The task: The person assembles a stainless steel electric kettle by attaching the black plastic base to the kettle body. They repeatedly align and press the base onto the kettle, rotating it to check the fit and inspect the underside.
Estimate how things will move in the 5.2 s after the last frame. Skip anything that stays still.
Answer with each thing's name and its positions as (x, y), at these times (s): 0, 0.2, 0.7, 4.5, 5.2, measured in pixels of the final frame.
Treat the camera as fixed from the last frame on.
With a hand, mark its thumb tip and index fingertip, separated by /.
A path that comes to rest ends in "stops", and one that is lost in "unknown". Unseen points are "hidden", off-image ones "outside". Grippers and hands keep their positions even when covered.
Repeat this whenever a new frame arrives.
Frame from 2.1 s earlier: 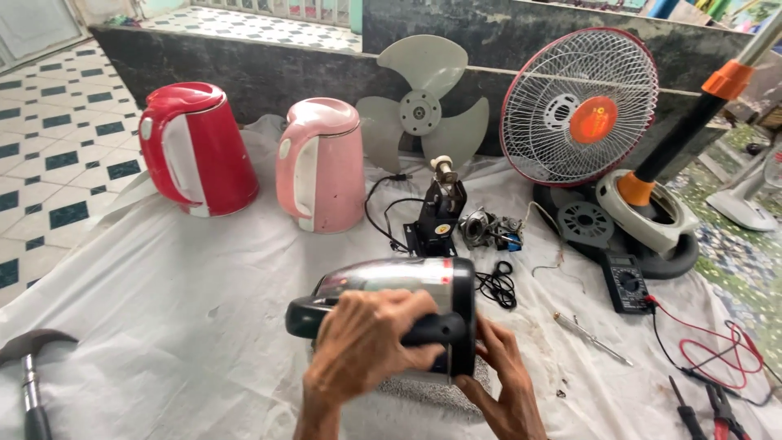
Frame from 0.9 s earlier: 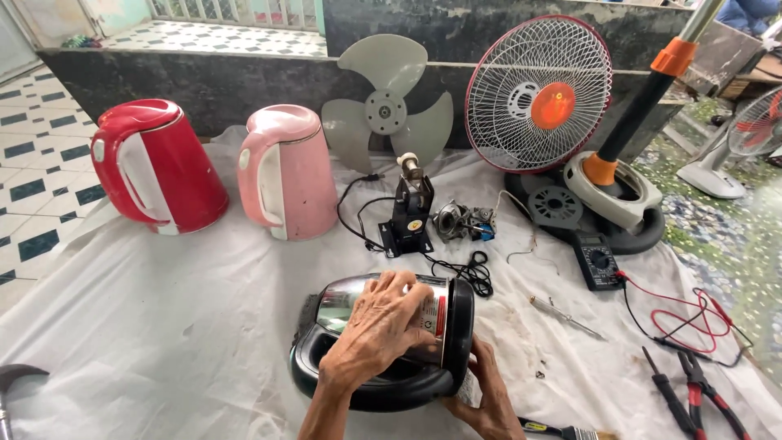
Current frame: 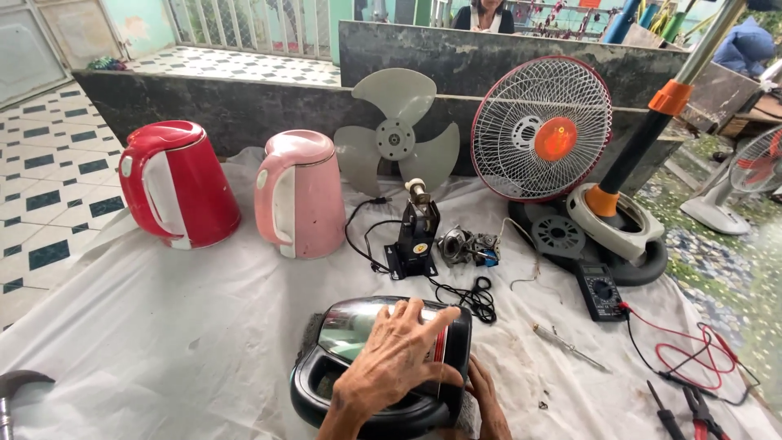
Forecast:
left hand: (464, 381)/(455, 313) (475, 394)/(451, 313) (467, 391)/(462, 337) (452, 402)/(455, 338) (452, 403)/(453, 344)
right hand: (443, 426)/(469, 354) (435, 425)/(469, 360) (456, 416)/(467, 367) (508, 360)/(494, 288) (509, 384)/(507, 361)

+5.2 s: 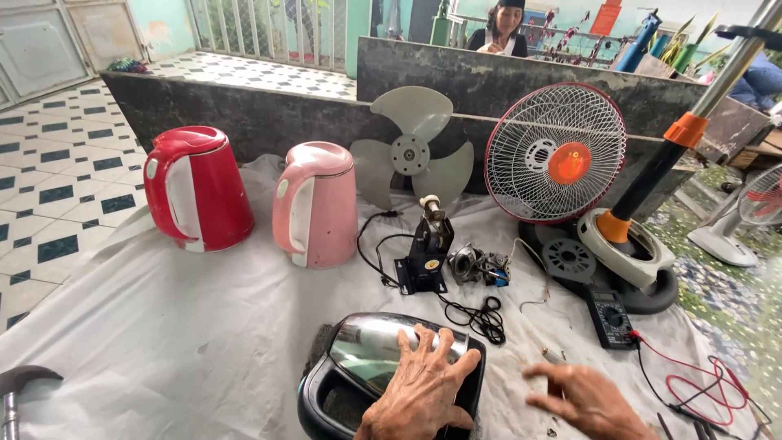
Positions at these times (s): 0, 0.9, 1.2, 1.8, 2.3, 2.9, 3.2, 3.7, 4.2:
left hand: (466, 425)/(468, 365) (468, 426)/(471, 361) (468, 426)/(470, 361) (470, 425)/(467, 365) (467, 427)/(471, 361) (474, 427)/(474, 361) (459, 433)/(464, 336) (448, 415)/(442, 366) (447, 412)/(444, 358)

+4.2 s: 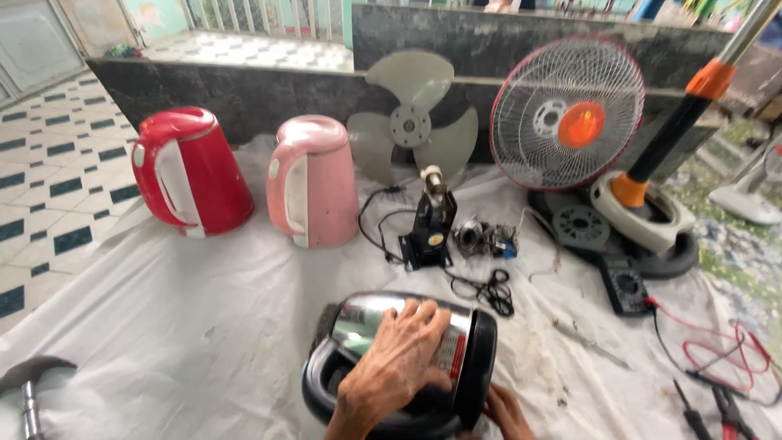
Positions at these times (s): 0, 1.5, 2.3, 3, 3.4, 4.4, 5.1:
stainless steel kettle body with black handle: (389, 356) (383, 338) (395, 349) (400, 351) (404, 350) (406, 348) (397, 350)
round black plastic kettle base: (478, 369) (468, 343) (481, 354) (480, 363) (487, 371) (482, 370) (473, 370)
left hand: (448, 384)/(443, 331) (445, 358)/(451, 330) (451, 326)/(465, 321) (443, 331)/(463, 323) (452, 333)/(466, 327) (462, 356)/(464, 317) (450, 356)/(462, 318)
right hand: (461, 428)/(478, 381) (458, 394)/(482, 338) (469, 389)/(491, 349) (474, 403)/(495, 350) (491, 408)/(503, 357) (472, 422)/(500, 363) (474, 413)/(489, 354)

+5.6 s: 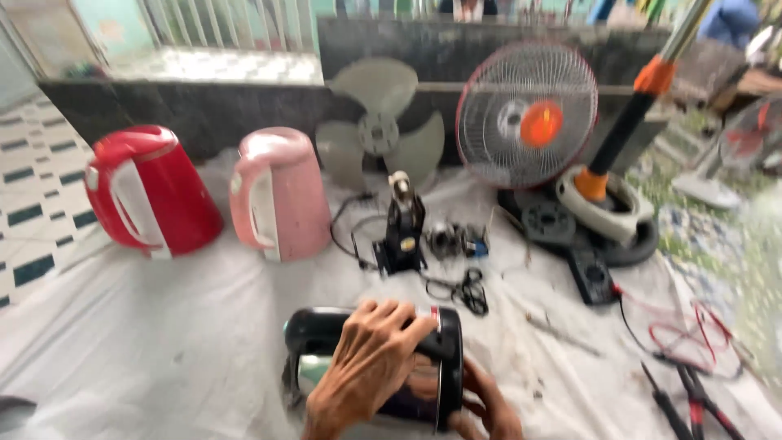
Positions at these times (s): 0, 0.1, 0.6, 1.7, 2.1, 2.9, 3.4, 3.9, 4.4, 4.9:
stainless steel kettle body with black handle: (364, 363) (368, 364) (366, 358) (365, 363) (387, 343) (374, 346) (374, 344) (377, 340) (376, 339) (411, 331)
round black plastic kettle base: (451, 368) (455, 369) (457, 362) (456, 362) (471, 364) (452, 363) (449, 363) (451, 358) (462, 325) (446, 268)
left hand: (420, 349)/(429, 325) (421, 337)/(430, 328) (425, 350)/(443, 322) (441, 388)/(415, 350) (429, 392)/(422, 355) (392, 371)/(413, 328) (405, 367)/(413, 331) (409, 371)/(416, 331) (404, 342)/(386, 298) (383, 298)/(366, 272)
right hand: (450, 412)/(464, 358) (452, 414)/(465, 357) (447, 409)/(469, 357) (447, 413)/(465, 362) (440, 417)/(484, 363) (425, 419)/(466, 358) (431, 419)/(463, 363) (435, 413)/(465, 357) (447, 400)/(473, 331) (436, 336)/(443, 273)

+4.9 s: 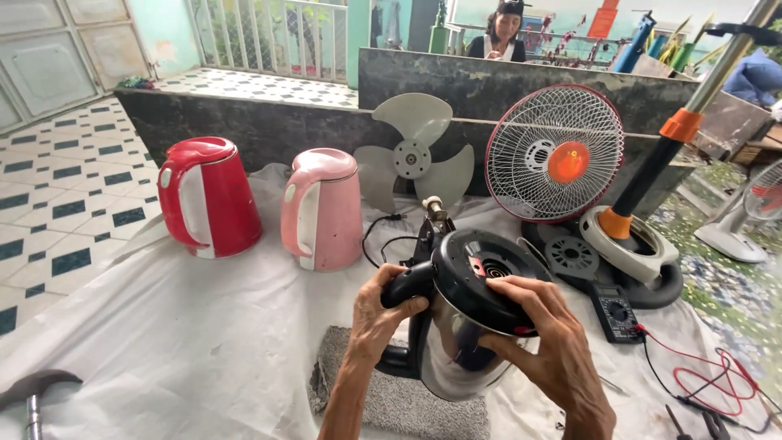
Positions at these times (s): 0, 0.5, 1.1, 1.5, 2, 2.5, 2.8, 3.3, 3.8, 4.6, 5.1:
stainless steel kettle body with black handle: (455, 336) (450, 346) (468, 357) (469, 360) (459, 364) (456, 361) (453, 359) (451, 353) (461, 350) stops
round black plastic kettle base: (492, 279) (483, 293) (486, 306) (487, 308) (485, 310) (485, 307) (488, 307) (492, 304) (502, 298) (494, 304) (489, 302)
left hand: (429, 304)/(411, 281) (443, 326)/(432, 264) (444, 343)/(442, 280) (448, 340)/(442, 278) (448, 357)/(441, 279) (454, 347)/(444, 280) (459, 351)/(449, 282) (457, 346)/(437, 269) (450, 345)/(427, 272) (452, 342)/(432, 275) (451, 338)/(437, 277)
right hand: (480, 341)/(490, 283) (474, 353)/(471, 308) (524, 366)/(519, 287) (520, 362)/(511, 302) (519, 363)/(506, 312) (517, 364)/(507, 315) (504, 369)/(491, 313) (507, 358)/(498, 316) (508, 351)/(501, 309) (500, 363)/(492, 321) (495, 360)/(485, 317)

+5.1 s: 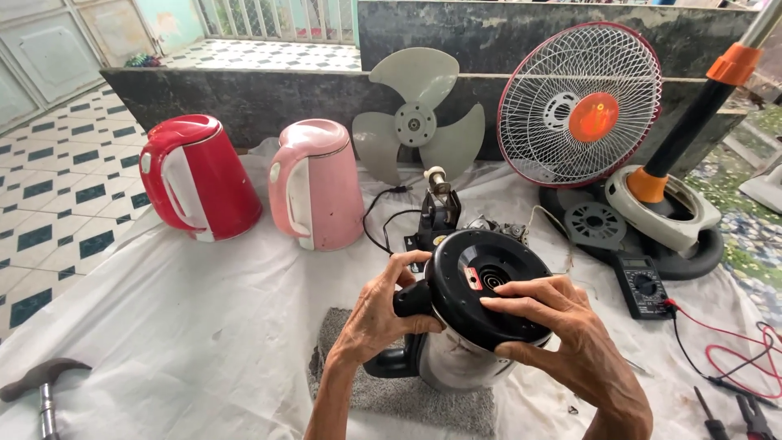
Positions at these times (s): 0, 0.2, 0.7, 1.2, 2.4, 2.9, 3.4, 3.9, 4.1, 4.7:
stainless steel kettle body with black handle: (455, 345) (454, 348) (458, 352) (465, 350) (459, 338) (441, 312) (435, 318) (443, 318) (441, 318) (452, 323)
round black plastic kettle base: (491, 287) (491, 287) (488, 297) (488, 292) (495, 279) (476, 255) (478, 267) (489, 265) (488, 267) (481, 269)
left hand: (447, 328)/(432, 260) (448, 322)/(444, 259) (438, 330)/(446, 282) (447, 333)/(448, 275) (453, 305)/(432, 275) (425, 278)/(410, 249) (423, 284)/(412, 257) (430, 288)/(419, 263) (432, 288)/(421, 263) (425, 286)/(414, 260)
right hand: (497, 351)/(486, 305) (499, 351)/(487, 304) (520, 355)/(511, 287) (525, 350)/(513, 294) (487, 325)/(473, 280) (443, 293)/(445, 247) (448, 303)/(445, 258) (450, 307)/(447, 264) (451, 304)/(449, 264) (547, 285)/(547, 241)

